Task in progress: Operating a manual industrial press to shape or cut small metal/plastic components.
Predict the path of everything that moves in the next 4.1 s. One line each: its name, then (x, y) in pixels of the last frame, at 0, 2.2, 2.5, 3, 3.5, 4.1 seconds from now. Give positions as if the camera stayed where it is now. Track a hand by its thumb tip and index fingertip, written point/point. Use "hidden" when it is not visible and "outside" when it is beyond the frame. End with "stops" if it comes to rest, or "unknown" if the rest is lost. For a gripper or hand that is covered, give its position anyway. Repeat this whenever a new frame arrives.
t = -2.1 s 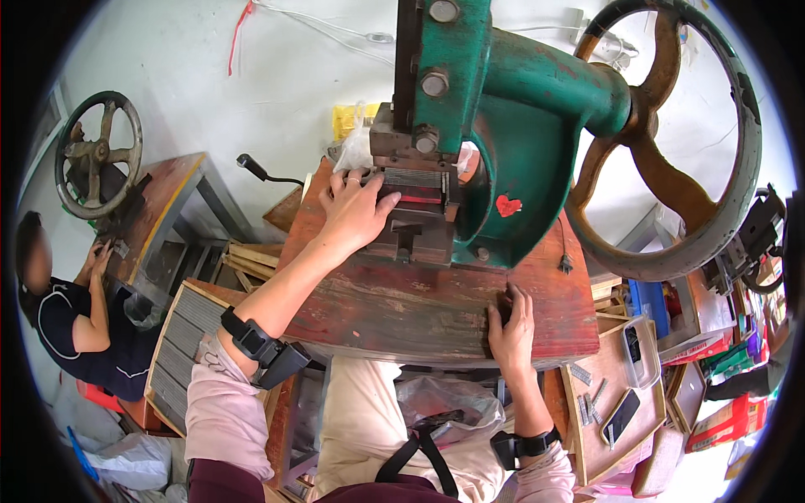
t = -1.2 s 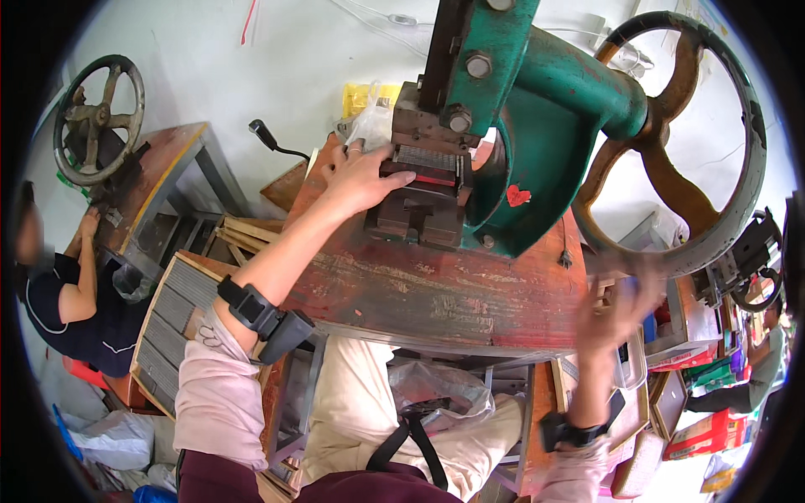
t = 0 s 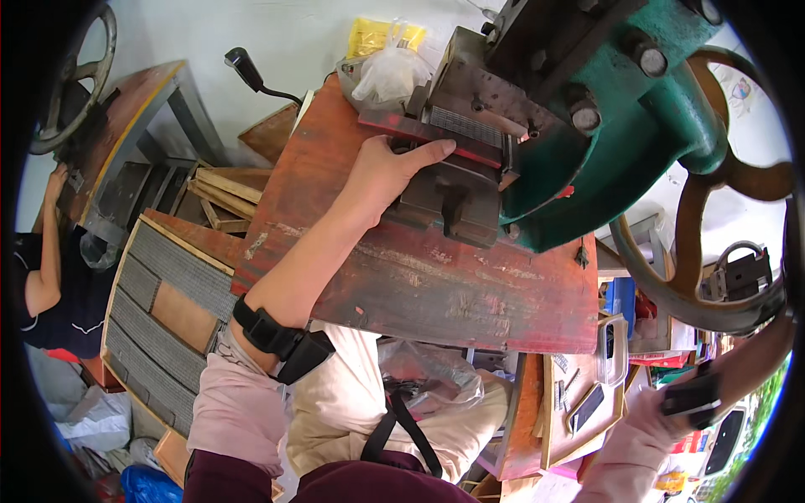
flat red metal bar: (430, 137) (370, 246) stops
stack of grey metal strips: (467, 128) (432, 187) (391, 291) (459, 365) (440, 382) (409, 396)
left hand: (455, 146)/(437, 144) (437, 160)/(459, 169) (374, 251)/(419, 253) (442, 330)/(476, 335) (439, 360)/(459, 366) (400, 372)/(416, 383)

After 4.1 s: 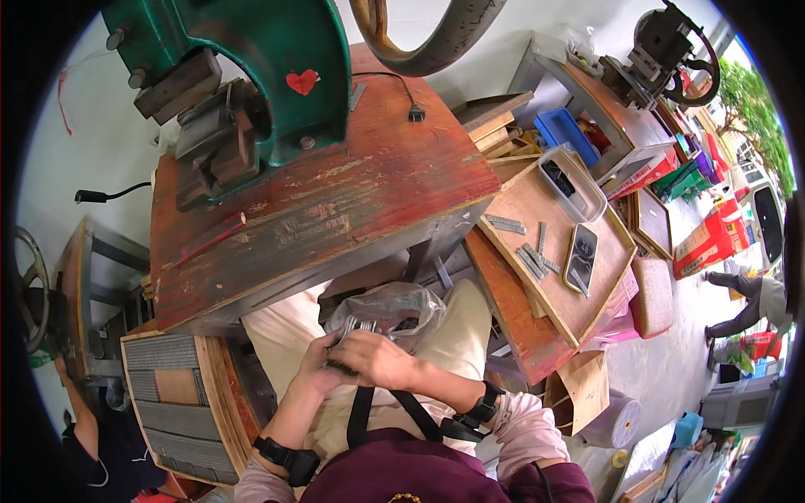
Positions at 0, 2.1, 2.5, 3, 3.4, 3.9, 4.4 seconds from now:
stack of grey metal strips: hidden (153, 392) (147, 357) (263, 241) (255, 246) (255, 244) (206, 119)
left hand: (337, 330)/(356, 332) (174, 384)/(160, 380) (157, 373)/(151, 354) (266, 268)/(254, 225) (258, 276)/(221, 219) (261, 269)/(233, 220) (203, 127)/(156, 101)
right hand: (345, 375)/(335, 354) (468, 227)/(471, 215) (452, 215)/(448, 197) (290, 253)/(271, 201) (293, 254)/(277, 202) (293, 256)/(278, 205) (227, 124)/(261, 53)

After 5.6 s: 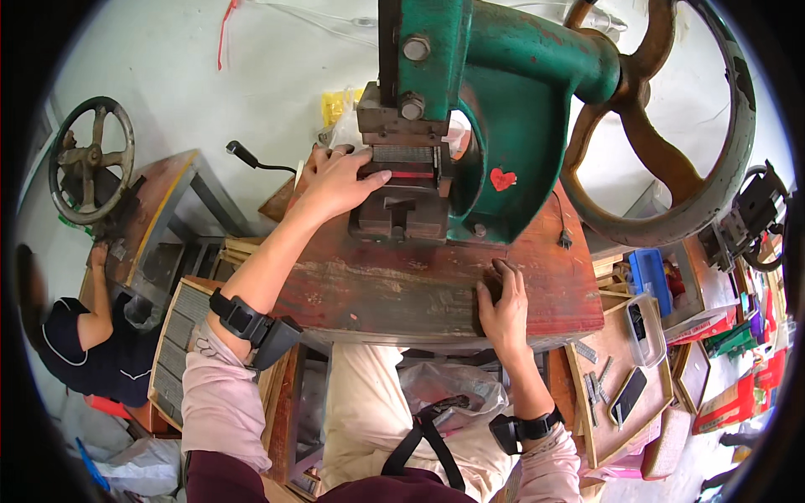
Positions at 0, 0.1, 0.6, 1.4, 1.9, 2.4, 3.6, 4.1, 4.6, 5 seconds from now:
large spoked press handwheel: (644, 96) (644, 96) (644, 96) (660, 100) (664, 104) (657, 102) (646, 98) (648, 111) (646, 106) (644, 101)
flat red metal bar: (395, 172) (394, 172) (393, 172) (379, 173) (386, 170) (383, 175) (353, 276) stops
stack of grey metal strips: (404, 155) (404, 155) (404, 155) (404, 155) (404, 155) hidden (416, 173) (408, 168) (379, 256) (394, 312)
left hand: (388, 179)/(363, 154) (390, 178)/(367, 154) (390, 178)/(364, 152) (388, 172)/(376, 162) (399, 171)/(392, 171) (395, 175)/(386, 170) (416, 198)/(405, 150) (406, 187)/(401, 157) (363, 217)/(407, 226) (375, 277)/(418, 284)
right hand: (482, 284)/(497, 256) (479, 285)/(488, 262) (477, 287)/(478, 272) (736, 96)/(737, 111) (750, 136)/(744, 168) (659, 205)/(668, 202) (702, 32)/(715, 43) (698, 17)/(713, 30) unknown

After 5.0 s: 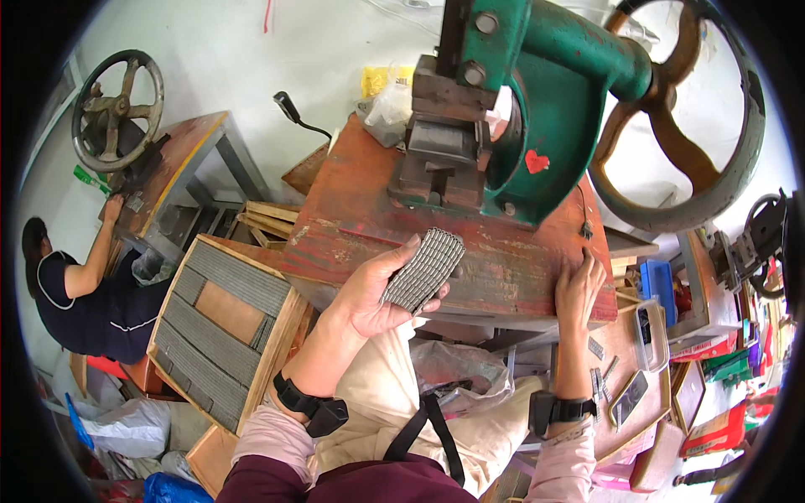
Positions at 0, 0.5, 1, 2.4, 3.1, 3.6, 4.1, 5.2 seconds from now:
stack of grey metal strips: (423, 270) (463, 317) (429, 376) hidden hidden hidden hidden hidden
stack of grey metal strips: hidden hidden hidden hidden (187, 293) (187, 290) hidden (463, 266)
left hand: (407, 235)/(447, 247) (447, 284)/(477, 281) (432, 367)/(436, 373) (331, 325)/(327, 314) (203, 299)/(191, 291) (203, 303)/(186, 288) (208, 299)/(194, 292) (447, 277)/(466, 250)
right hand: (565, 262)/(581, 249) (559, 261)/(577, 252) (550, 259)/(561, 259) (568, 264)/(576, 262) (580, 261)/(590, 259) (569, 265)/(576, 263) (556, 262)/(566, 262) (469, 289)/(481, 249)

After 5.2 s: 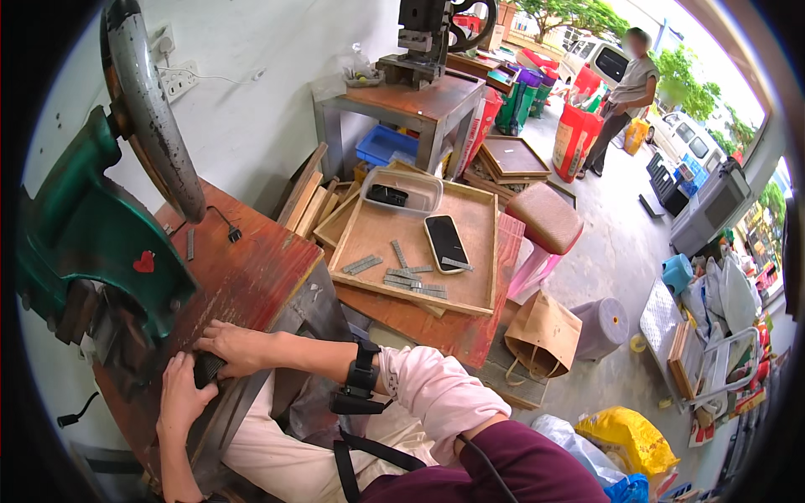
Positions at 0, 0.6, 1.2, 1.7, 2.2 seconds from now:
flat red metal bar: (168, 413) (168, 413) (168, 413) (168, 413) (109, 347)
stack of grey metal strips: (208, 367) (217, 363) (103, 339) (108, 319) (108, 315)
left hand: (209, 387)/(195, 358) (216, 391)/(189, 359) (110, 354)/(67, 346) (124, 384)/(102, 375) (110, 374)/(98, 361)
right hand: (227, 375)/(199, 346) (233, 371)/(208, 339) (123, 339)/(110, 275) (116, 306)/(107, 265) (121, 308)/(112, 268)

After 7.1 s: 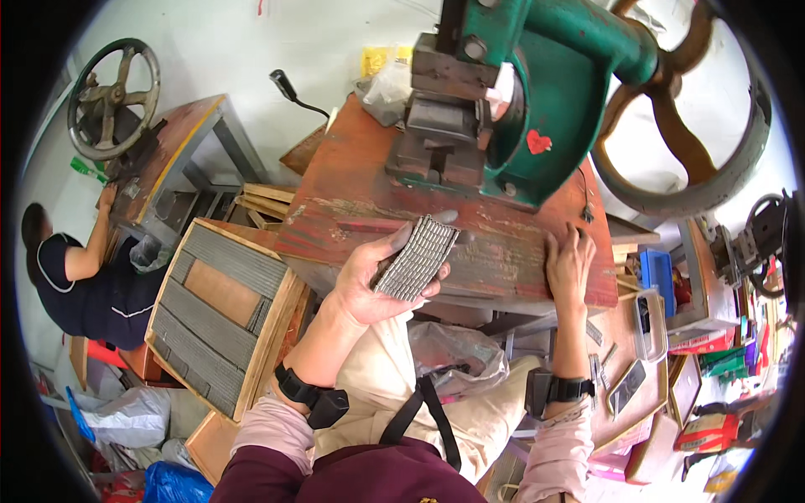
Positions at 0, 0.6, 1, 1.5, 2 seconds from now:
stack of grey metal strips: (416, 259) (443, 297) (451, 307) (438, 337) hidden
left hand: (399, 221)/(447, 224) (429, 259)/(470, 268) (441, 273)/(478, 281) (437, 311)/(459, 319) (438, 346)/(439, 352)
right hand: (554, 236)/(573, 224) (546, 237)/(563, 229) stops

